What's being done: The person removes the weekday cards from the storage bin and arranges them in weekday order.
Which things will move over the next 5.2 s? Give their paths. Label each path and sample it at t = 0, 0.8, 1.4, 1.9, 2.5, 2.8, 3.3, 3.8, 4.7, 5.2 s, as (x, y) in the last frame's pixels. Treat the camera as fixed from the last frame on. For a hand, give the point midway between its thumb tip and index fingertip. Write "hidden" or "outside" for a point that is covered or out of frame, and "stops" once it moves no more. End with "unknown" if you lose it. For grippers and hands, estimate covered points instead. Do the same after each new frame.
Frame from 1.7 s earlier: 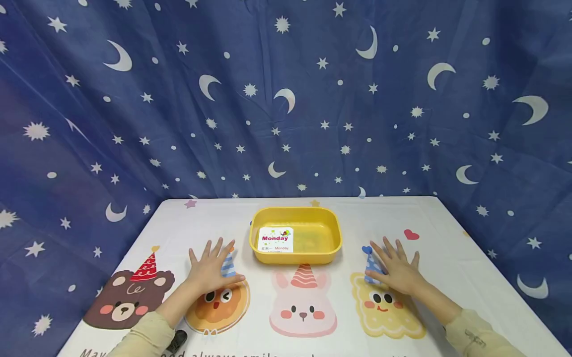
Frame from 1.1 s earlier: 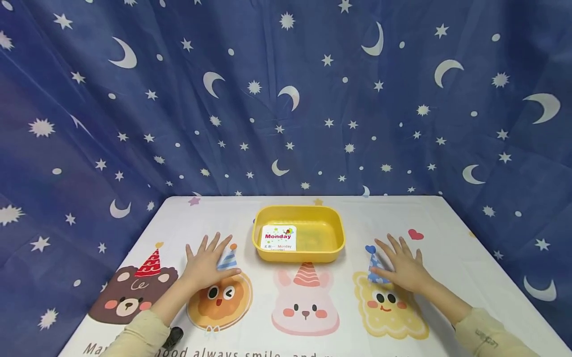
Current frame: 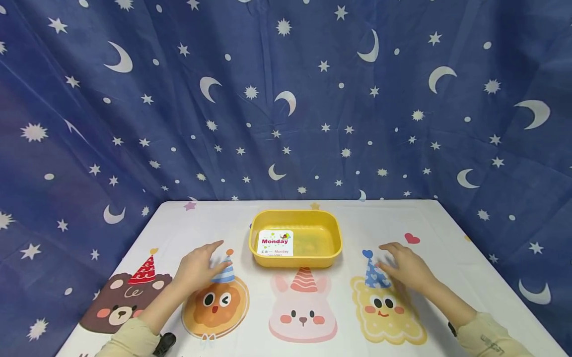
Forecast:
left hand: (226, 251) (225, 244) (238, 235) (243, 232) (250, 234) stops
right hand: (378, 255) (370, 243) (337, 232) (315, 233) (301, 236) (295, 238) (291, 238) (288, 238) (292, 233) unknown

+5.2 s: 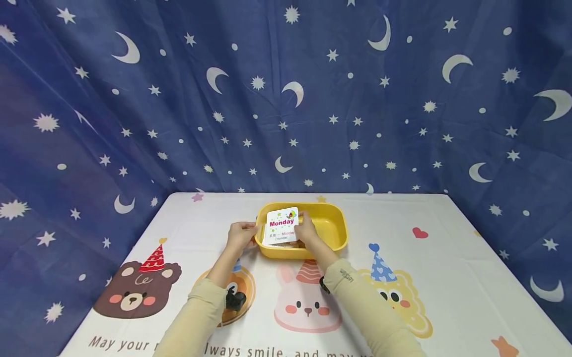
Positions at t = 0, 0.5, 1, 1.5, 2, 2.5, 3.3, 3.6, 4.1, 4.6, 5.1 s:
Monday card: (287, 227) (292, 224) (297, 221) (311, 221) (333, 226) (362, 235) (376, 227) (372, 224) (365, 220) (363, 223) (362, 225)

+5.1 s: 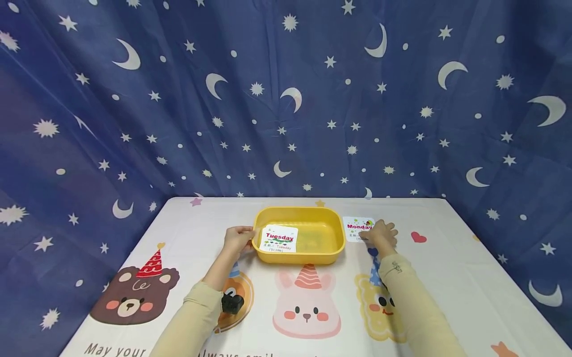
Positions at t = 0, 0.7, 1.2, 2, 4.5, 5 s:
right hand: (369, 231) (376, 225) (375, 222) (351, 217) unknown

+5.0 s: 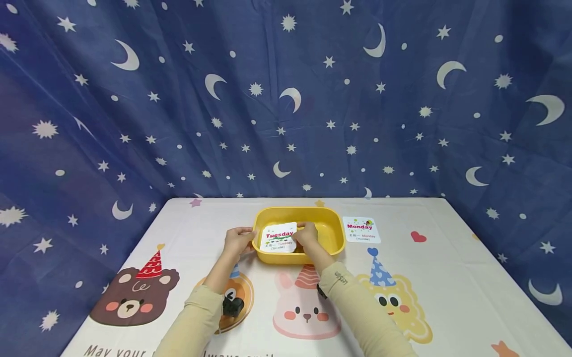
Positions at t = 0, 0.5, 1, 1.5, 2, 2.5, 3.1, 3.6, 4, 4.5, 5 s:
Tuesday card: hidden (280, 234) (281, 228) (287, 223) (298, 222) (311, 228) (336, 230) (355, 235) (374, 232) (388, 230) (394, 226)

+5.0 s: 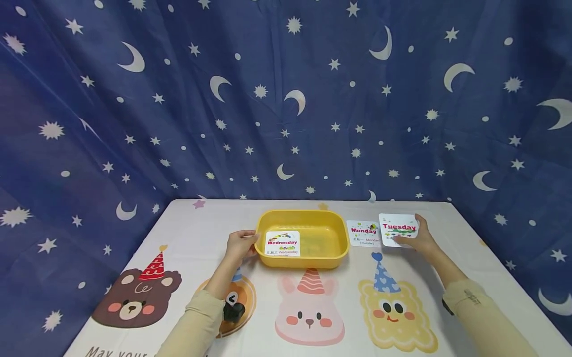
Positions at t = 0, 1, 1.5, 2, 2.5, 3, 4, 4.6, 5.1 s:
right hand: (406, 227) (407, 232) (408, 234) (410, 232) (409, 227) (400, 222) (353, 220) (319, 226) (304, 233)

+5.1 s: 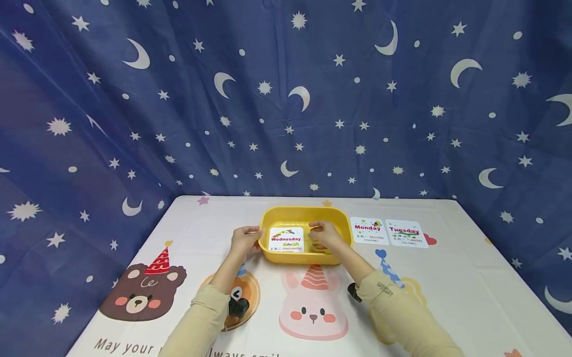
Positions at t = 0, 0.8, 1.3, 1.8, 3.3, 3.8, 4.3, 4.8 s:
Wednesday card: (286, 240) (284, 240) (284, 237) (286, 235) (294, 218) (313, 227) (338, 243) (377, 244)
right hand: (308, 230) (306, 232) (297, 233) (302, 231) (308, 212) (325, 219) (351, 234) (388, 235)

